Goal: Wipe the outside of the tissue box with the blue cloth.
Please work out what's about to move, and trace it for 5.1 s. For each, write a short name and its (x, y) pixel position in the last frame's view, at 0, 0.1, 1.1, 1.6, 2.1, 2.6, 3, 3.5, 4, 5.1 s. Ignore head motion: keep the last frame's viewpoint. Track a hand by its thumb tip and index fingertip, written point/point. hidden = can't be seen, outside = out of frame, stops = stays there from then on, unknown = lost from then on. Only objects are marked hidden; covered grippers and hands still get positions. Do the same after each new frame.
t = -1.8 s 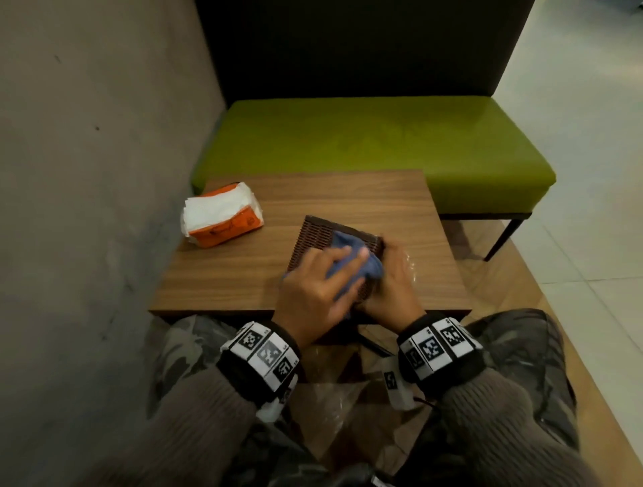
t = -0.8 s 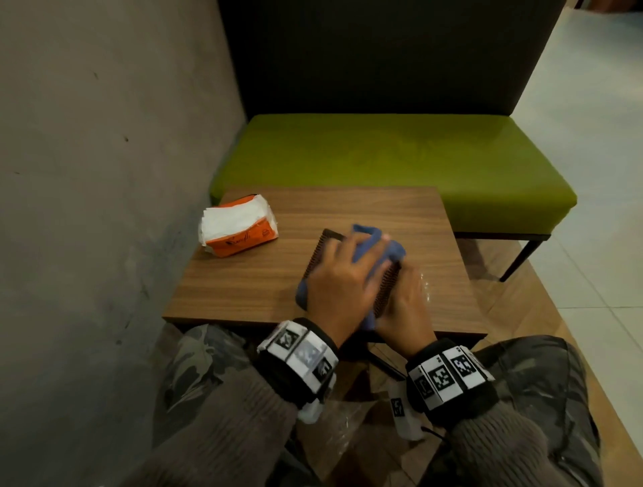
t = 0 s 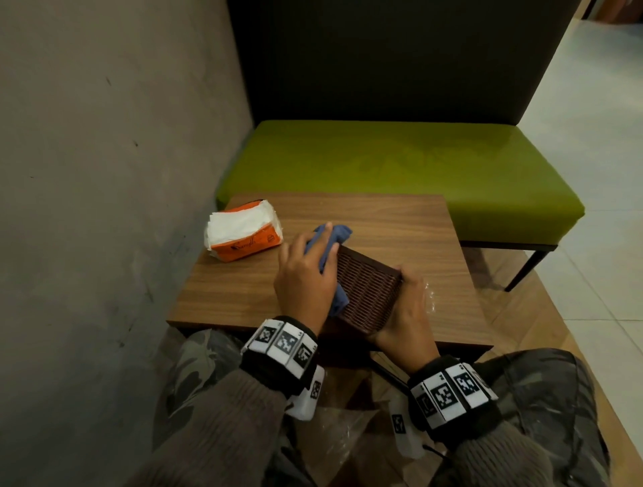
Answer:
brown woven tissue box: (358, 287) (363, 290) (361, 286) (360, 297) (365, 287) (345, 287) (369, 294) (375, 299) (369, 300) (359, 301)
blue cloth: (329, 254) (349, 260) (317, 276) (328, 259) (315, 360) (313, 350) (299, 350) (318, 290) (332, 292) (371, 300)
left hand: (336, 245)/(331, 223) (359, 262)/(355, 232) (323, 282)/(318, 258) (337, 267)/(330, 248) (305, 281)/(349, 315) (321, 293)/(353, 302) (316, 310)/(295, 277) (307, 260)/(298, 259) (343, 288)/(341, 263) (391, 304)/(388, 276)
right hand: (351, 322)/(390, 264) (353, 317)/(391, 264) (354, 324)/(394, 265) (353, 326)/(393, 271) (359, 340)/(404, 279) (358, 354)/(431, 265) (368, 345)/(416, 285) (370, 347)/(413, 288) (370, 347)/(412, 286) (365, 347)/(402, 290)

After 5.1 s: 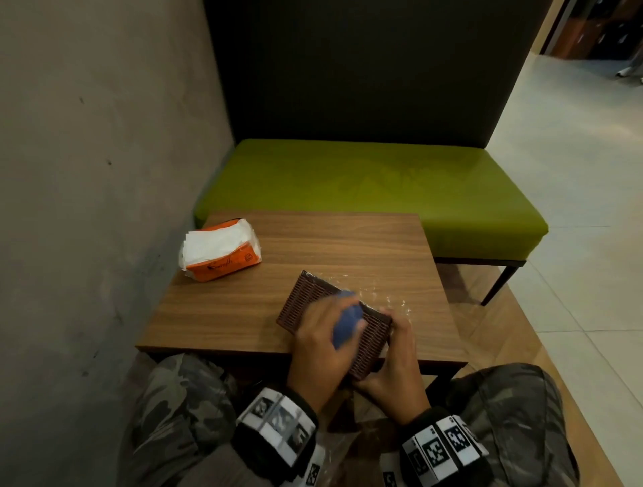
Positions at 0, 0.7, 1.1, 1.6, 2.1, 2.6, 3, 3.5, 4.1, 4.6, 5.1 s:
brown woven tissue box: (335, 321) (330, 321) (336, 329) (331, 318) (338, 321) (330, 321) (333, 313) (331, 306) (328, 295) (322, 302) (332, 295)
blue cloth: (346, 321) (387, 340) (299, 289) (351, 318) (308, 290) (319, 316) (310, 302) (276, 283) (283, 364) (302, 379) (272, 284)
left hand: (365, 324)/(361, 296) (394, 358)/(404, 322) (314, 283)/(304, 265) (358, 335)/(365, 304) (322, 292)/(318, 270) (332, 324)/(331, 296) (325, 308)/(324, 281) (285, 272)/(274, 262) (265, 282)/(316, 299) (308, 310)/(300, 296) (276, 243)/(255, 238)
right hand: (340, 369)/(376, 309) (353, 362)/(363, 319) (336, 372)/(371, 310) (338, 363)/(374, 304) (340, 367)/(374, 305) (338, 362)/(366, 302) (340, 357)/(368, 294) (345, 344)/(369, 283) (339, 358)/(379, 282) (321, 350)/(366, 276) (327, 340)/(362, 278)

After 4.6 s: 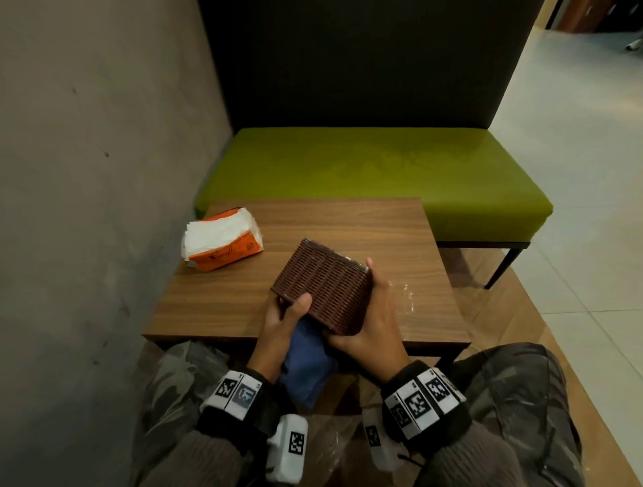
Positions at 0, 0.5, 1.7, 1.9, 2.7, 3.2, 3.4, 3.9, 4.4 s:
brown woven tissue box: (323, 286) (334, 279) (337, 281) (332, 282) (349, 283) (354, 273) (365, 264) (370, 256) (345, 290)
blue cloth: (306, 362) (274, 269) (347, 241) (304, 240) (327, 251) (295, 269) (296, 278) (335, 315) (280, 315)
left hand: (310, 293)/(302, 281) (276, 228)/(254, 224) (356, 244)/(347, 229) (311, 227)/(302, 236) (334, 236)/(325, 223) (308, 234)/(311, 220) (304, 245)/(307, 234) (337, 292)/(319, 273) (280, 257)/(306, 278)
right hand: (324, 333)/(367, 259) (330, 323)/(364, 262) (330, 315)/(360, 257) (327, 317)/(355, 260) (332, 313)/(368, 257) (350, 327)/(389, 256) (365, 318)/(408, 245) (372, 285)/(413, 266) (343, 323)/(384, 264)

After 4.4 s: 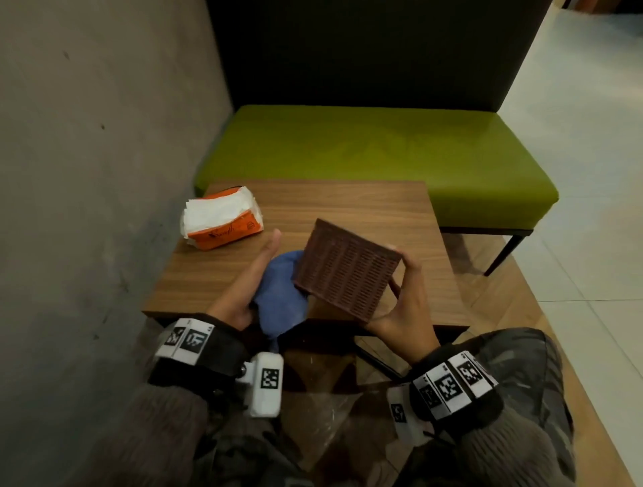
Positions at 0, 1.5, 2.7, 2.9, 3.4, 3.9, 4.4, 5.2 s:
brown woven tissue box: (347, 270) (342, 261) (362, 261) (365, 260) (362, 263) (362, 264) (361, 270) (352, 280)
blue cloth: (280, 293) (289, 317) (324, 299) (311, 292) (310, 295) (340, 311) (341, 329) (330, 308)
left hand: (282, 236)/(307, 258) (296, 262)/(291, 264) (326, 314)/(339, 285) (312, 308)/(325, 279) (315, 308)/(325, 281) (346, 323)/(356, 293) (344, 344)/(358, 311) (336, 313)/(343, 285)
right hand: (344, 303)/(388, 245) (359, 279)/(360, 270) (374, 278)/(387, 267) (375, 275)/(388, 270) (370, 284)/(390, 269) (368, 286)/(392, 272) (369, 292)/(388, 276) (359, 309)/(380, 284)

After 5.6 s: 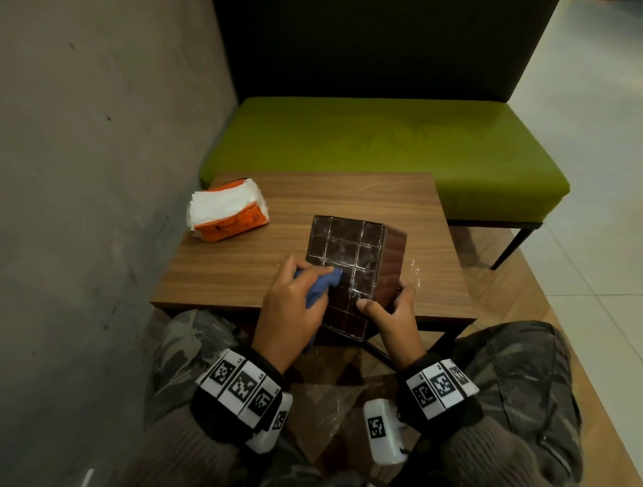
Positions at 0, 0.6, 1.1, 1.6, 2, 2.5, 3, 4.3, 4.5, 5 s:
brown woven tissue box: (354, 275) (357, 258) (355, 258) (355, 254) (354, 253) (353, 254) (351, 265) (348, 262) (349, 265) (340, 274)
blue cloth: (320, 285) (329, 287) (325, 284) (332, 298) (337, 283) (339, 275) (336, 276) (313, 261) (309, 276) (291, 254)
left hand: (327, 291)/(332, 267) (339, 296)/(350, 272) (332, 289)/(346, 272) (339, 295)/(352, 274) (345, 277)/(352, 255) (348, 276)/(355, 252) (346, 277)/(351, 252) (314, 249)/(315, 222) (332, 301)/(322, 274) (311, 263)/(304, 250)
right hand: (358, 304)/(385, 275) (354, 296)/(391, 257) (348, 296)/(394, 253) (351, 289)/(391, 248) (355, 285)/(387, 250) (362, 289)/(382, 257) (356, 295)/(383, 260) (360, 294)/(375, 262) (367, 296)/(381, 261) (355, 300)/(374, 259)

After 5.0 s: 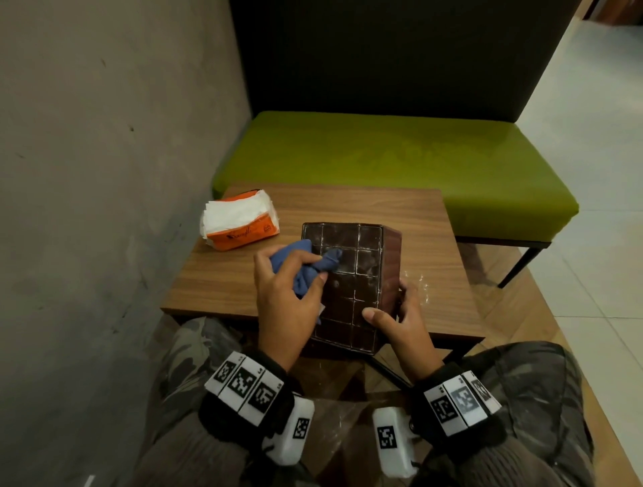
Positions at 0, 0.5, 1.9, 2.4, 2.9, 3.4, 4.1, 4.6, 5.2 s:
brown woven tissue box: (351, 287) (359, 275) (350, 299) (348, 298) (342, 302) (346, 302) (347, 300) (343, 299) (341, 302)
blue cloth: (303, 266) (312, 259) (289, 269) (303, 283) (293, 255) (314, 293) (340, 284) (347, 303) (348, 300)
left hand: (323, 275)/(317, 262) (329, 274)/(325, 264) (309, 279)/(304, 269) (320, 298)/(315, 289) (315, 265)/(306, 257) (334, 305)/(327, 298) (355, 304)/(353, 292) (359, 326)/(361, 312) (355, 321)/(358, 310)
right hand: (366, 314)/(384, 273) (376, 303)/(391, 267) (373, 327)/(383, 285) (372, 327)/(388, 279) (365, 332)/(379, 285) (365, 331)/(379, 289) (362, 330)/(380, 283) (360, 327)/(378, 283) (360, 324)/(369, 283)

